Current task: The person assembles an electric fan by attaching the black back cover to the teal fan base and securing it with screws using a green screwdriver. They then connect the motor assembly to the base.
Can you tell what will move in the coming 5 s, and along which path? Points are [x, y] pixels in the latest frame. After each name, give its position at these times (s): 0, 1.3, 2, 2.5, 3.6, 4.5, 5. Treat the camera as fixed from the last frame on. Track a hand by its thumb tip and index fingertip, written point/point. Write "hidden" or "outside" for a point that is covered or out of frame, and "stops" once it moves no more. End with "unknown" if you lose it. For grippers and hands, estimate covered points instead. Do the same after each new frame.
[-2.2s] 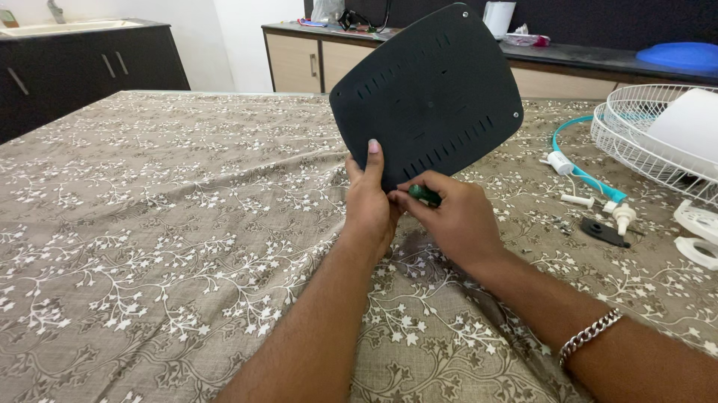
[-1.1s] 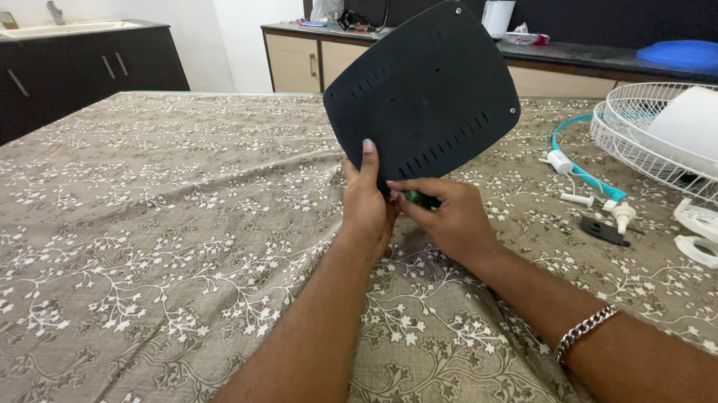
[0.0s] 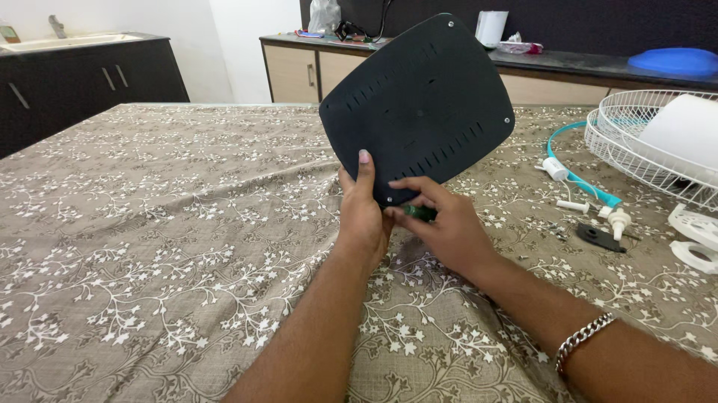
teal fan base with black cover: [416, 106] [423, 111] [408, 108] [403, 101] [414, 102] stops
green screwdriver: [417, 212] [416, 206] [456, 149] [441, 167] [443, 171] [428, 170] [409, 170]
left hand: [358, 154]/[360, 154] [366, 155]/[361, 154] [376, 166]/[357, 150] [374, 160]/[364, 145] [385, 161]/[365, 144] stops
right hand: [397, 217]/[395, 194] [393, 208]/[406, 212] [445, 149]/[435, 132] [422, 166]/[436, 159] [424, 182]/[421, 169] [409, 187]/[412, 168] [415, 174]/[407, 142]

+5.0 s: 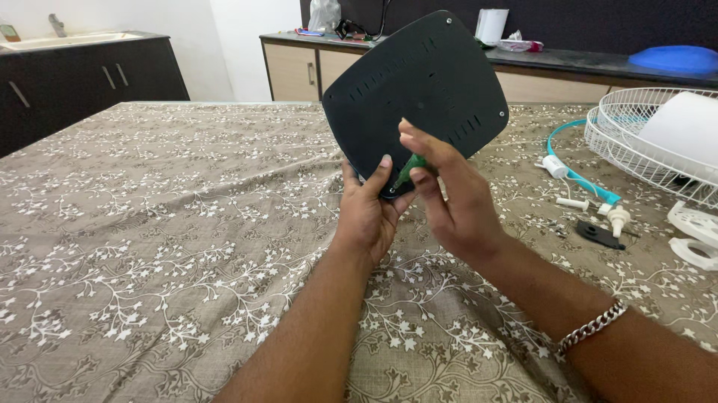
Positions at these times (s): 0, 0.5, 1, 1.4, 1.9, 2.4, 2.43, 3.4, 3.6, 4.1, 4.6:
green screwdriver: [411, 169] [410, 173] [419, 178] [420, 180] [419, 180] [419, 181] [418, 180] [416, 184] [416, 184] [417, 184] [418, 190]
right hand: [417, 173]/[409, 141] [412, 178]/[402, 144] [425, 182]/[424, 148] [431, 186]/[427, 146] [420, 188]/[421, 145] [417, 187]/[416, 151] [417, 187]/[416, 153] [415, 189]/[413, 157] [418, 191]/[420, 146] [413, 195]/[417, 152] [401, 206]/[408, 167]

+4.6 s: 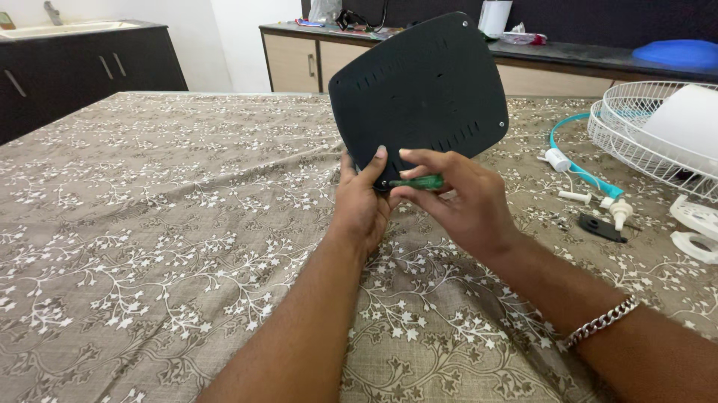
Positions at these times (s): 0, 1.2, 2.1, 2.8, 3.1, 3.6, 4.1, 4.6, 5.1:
teal fan base with black cover: [418, 97] [427, 152] [426, 155] [432, 152] [428, 156] [430, 154] [431, 155] [430, 154] [425, 157]
green screwdriver: [418, 181] [529, 230] [448, 124] [397, 112] [393, 108] [416, 109] [427, 204] [456, 186] [508, 160]
small silver screw: [384, 182] [369, 212] [377, 220] [373, 217] [369, 217] [372, 217] [373, 218] [371, 216] [361, 217]
small silver screw: hidden hidden [416, 140] [367, 120] [365, 116] [369, 112] [365, 112] [361, 112] [357, 112]
left hand: [377, 149]/[367, 138] [384, 159]/[360, 156] [369, 140]/[356, 137] [356, 131]/[359, 115] [359, 130]/[359, 103] [382, 126]/[365, 94] [377, 114]/[370, 108] [377, 116]/[365, 113] [377, 116]/[349, 101]
right hand: [401, 197]/[408, 157] [511, 253]/[519, 241] [426, 132]/[422, 137] [375, 120]/[367, 121] [372, 115]/[364, 117] [392, 111]/[394, 117] [406, 205]/[419, 200] [433, 183]/[447, 179] [469, 162]/[503, 147]

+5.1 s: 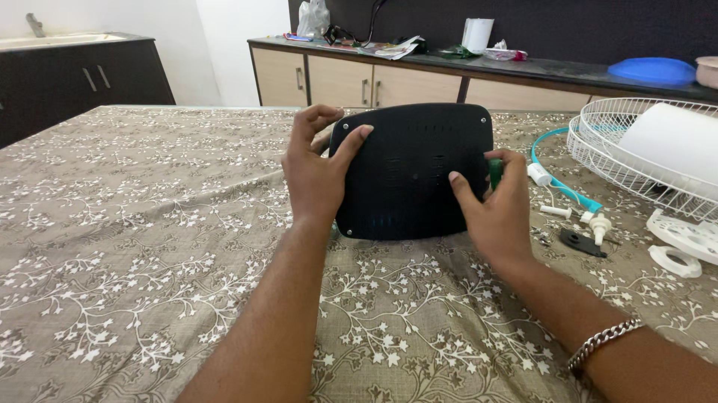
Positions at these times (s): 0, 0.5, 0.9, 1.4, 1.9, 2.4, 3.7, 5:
green screwdriver: [495, 175] [500, 181] [500, 184] [500, 185] [500, 185] [501, 186] [387, 135] [369, 135]
left hand: [364, 131]/[336, 116] [351, 136]/[334, 113] [346, 136]/[342, 124] [346, 135]/[339, 122] [345, 137]/[338, 130] [344, 136]/[338, 130] [354, 142]/[336, 128] [346, 135]/[342, 123]
right hand: [456, 177]/[490, 162] [477, 165]/[485, 177] [477, 166]/[485, 180] [478, 167]/[482, 180] [477, 168]/[481, 180] [477, 167]/[482, 177] [374, 144]/[374, 121] [353, 146]/[360, 122]

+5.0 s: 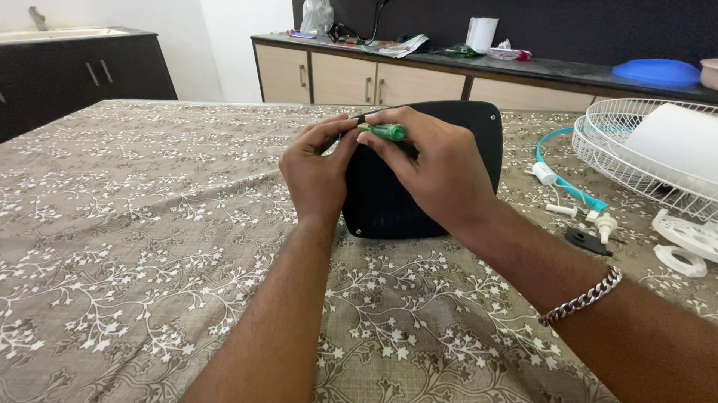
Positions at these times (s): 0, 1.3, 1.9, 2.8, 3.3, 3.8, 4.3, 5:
right hand: [367, 142]/[374, 118] [372, 149]/[344, 111] [366, 157]/[342, 138] [364, 147]/[348, 126] [367, 139]/[361, 111] [370, 141]/[364, 119] [369, 147]/[345, 120] [368, 146]/[352, 119]

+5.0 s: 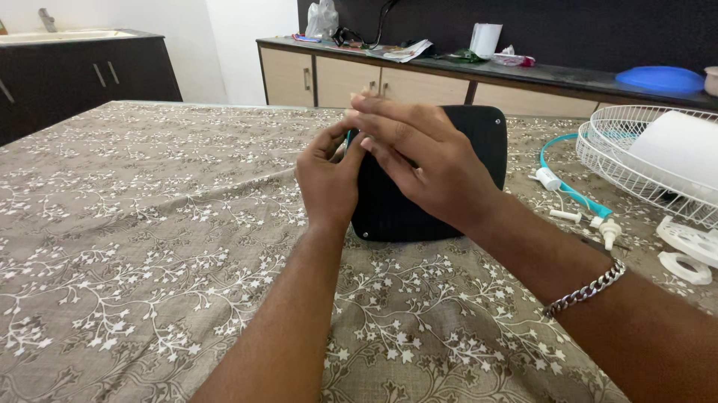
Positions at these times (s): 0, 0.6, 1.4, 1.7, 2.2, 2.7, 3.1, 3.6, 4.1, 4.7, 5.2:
right hand: [372, 149]/[358, 121] [380, 162]/[352, 151] [369, 150]/[349, 126] [376, 144]/[347, 107] [387, 150]/[363, 116] [394, 149]/[368, 137] [389, 160]/[365, 145] [394, 155]/[370, 143] [386, 143]/[363, 119] [383, 139]/[359, 105] [373, 130]/[360, 99]

